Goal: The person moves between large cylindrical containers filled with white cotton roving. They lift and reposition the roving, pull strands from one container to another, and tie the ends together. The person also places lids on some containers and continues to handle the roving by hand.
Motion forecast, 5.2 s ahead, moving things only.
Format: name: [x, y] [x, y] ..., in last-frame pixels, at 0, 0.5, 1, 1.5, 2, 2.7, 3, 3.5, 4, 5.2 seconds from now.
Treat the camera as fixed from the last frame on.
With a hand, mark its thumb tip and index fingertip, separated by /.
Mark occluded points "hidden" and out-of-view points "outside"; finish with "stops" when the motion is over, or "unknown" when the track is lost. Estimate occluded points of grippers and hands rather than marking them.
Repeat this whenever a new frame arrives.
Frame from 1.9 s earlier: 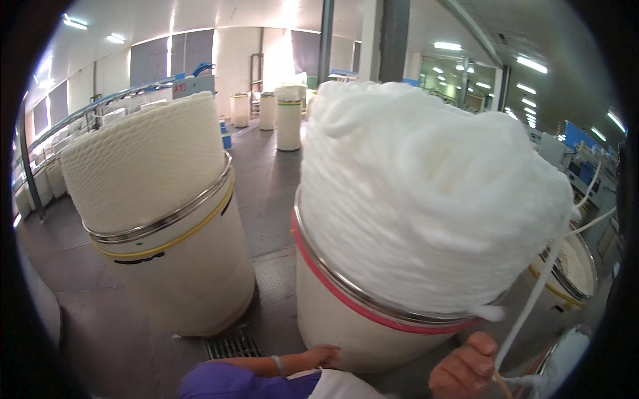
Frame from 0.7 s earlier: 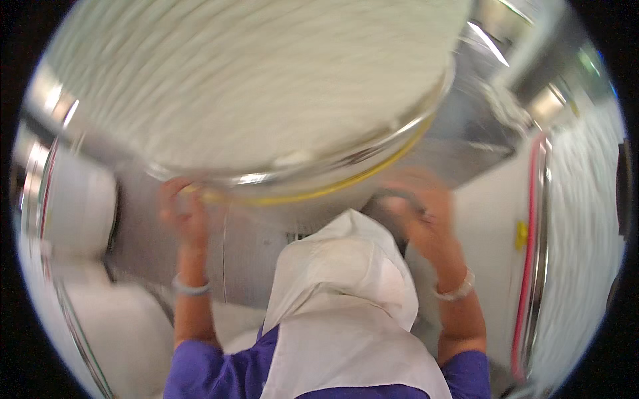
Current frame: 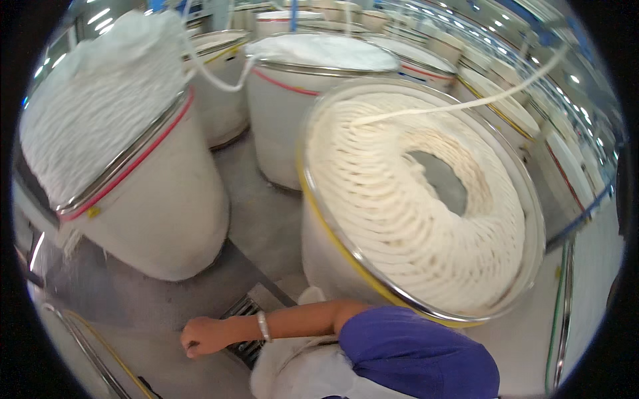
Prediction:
low coil of cream roving: [419, 199] [419, 199] [419, 199] [419, 199] [433, 203] [430, 194] [431, 191] [440, 179] [438, 179] [455, 173]
right hand: [193, 358]/[198, 350] [366, 380]/[367, 370] [471, 321]/[479, 313] [518, 299]/[520, 290] [460, 284]/[435, 292] [482, 224]/[474, 215] [483, 212]/[477, 204] [492, 208]/[489, 199] [436, 206]/[436, 211] [478, 233]/[481, 232]

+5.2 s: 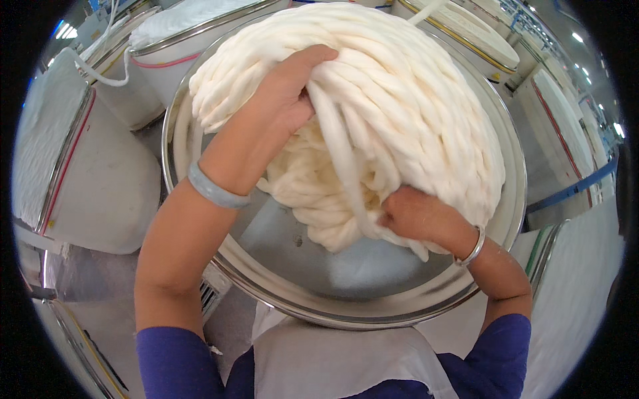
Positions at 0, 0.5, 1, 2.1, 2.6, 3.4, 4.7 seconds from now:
full yellow-banded can of cream roving: [85, 349] [85, 349] [85, 349] [113, 385] [114, 382] outside outside
low coil of cream roving: [364, 120] [362, 142] [355, 124] [352, 137] stops
tail strand of cream roving: [341, 160] [319, 229] [319, 329] [297, 301] [300, 306] [303, 351] outside
left hand: [336, 47]/[337, 47] [326, 170]/[320, 155] [208, 358]/[211, 324] unknown
right hand: [377, 225]/[387, 222] [332, 252]/[329, 215] [372, 146]/[359, 134] [346, 273]/[361, 253] [335, 277]/[352, 265] [307, 309]/[327, 299] outside

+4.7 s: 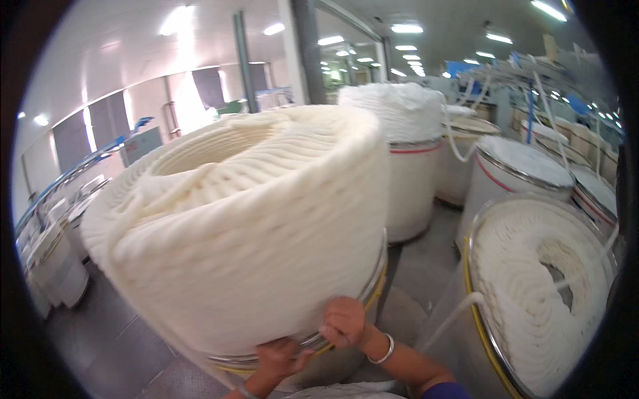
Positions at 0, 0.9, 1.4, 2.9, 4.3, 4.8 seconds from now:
full yellow-banded can of cream roving: [255, 259] [280, 252] stops
leading strand of cream roving: [155, 319] [155, 319] [281, 174] [303, 278] [400, 250] [398, 234]
left hand: [303, 353]/[298, 341] [166, 222]/[169, 199] [256, 287]/[252, 271] [289, 288]/[287, 259] [343, 271]/[337, 245] [435, 285]/[437, 290]
right hand: [321, 323]/[336, 321] [423, 205]/[404, 208] [227, 133]/[240, 128] [257, 101]/[264, 112] [417, 317]/[409, 314] [418, 370]/[416, 369]

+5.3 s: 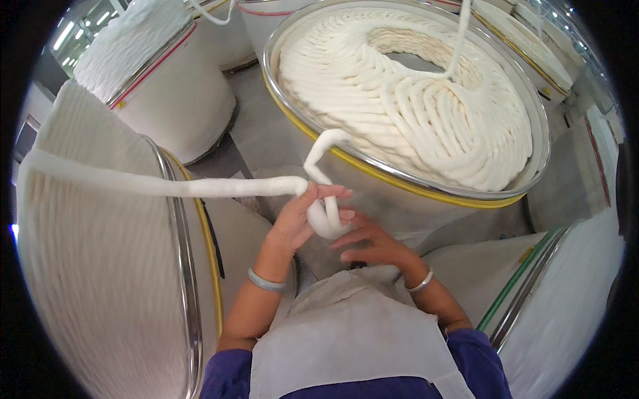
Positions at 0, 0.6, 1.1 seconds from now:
tail strand of cream roving: [316, 170] [293, 186] [282, 187]
leading strand of cream roving: [200, 188] [190, 197] [182, 226]
left hand: [308, 181]/[340, 189] [253, 176]/[292, 159] [251, 190]/[280, 165]
right hand: [344, 256]/[337, 245] [363, 282]/[357, 282] [357, 257]/[350, 251]

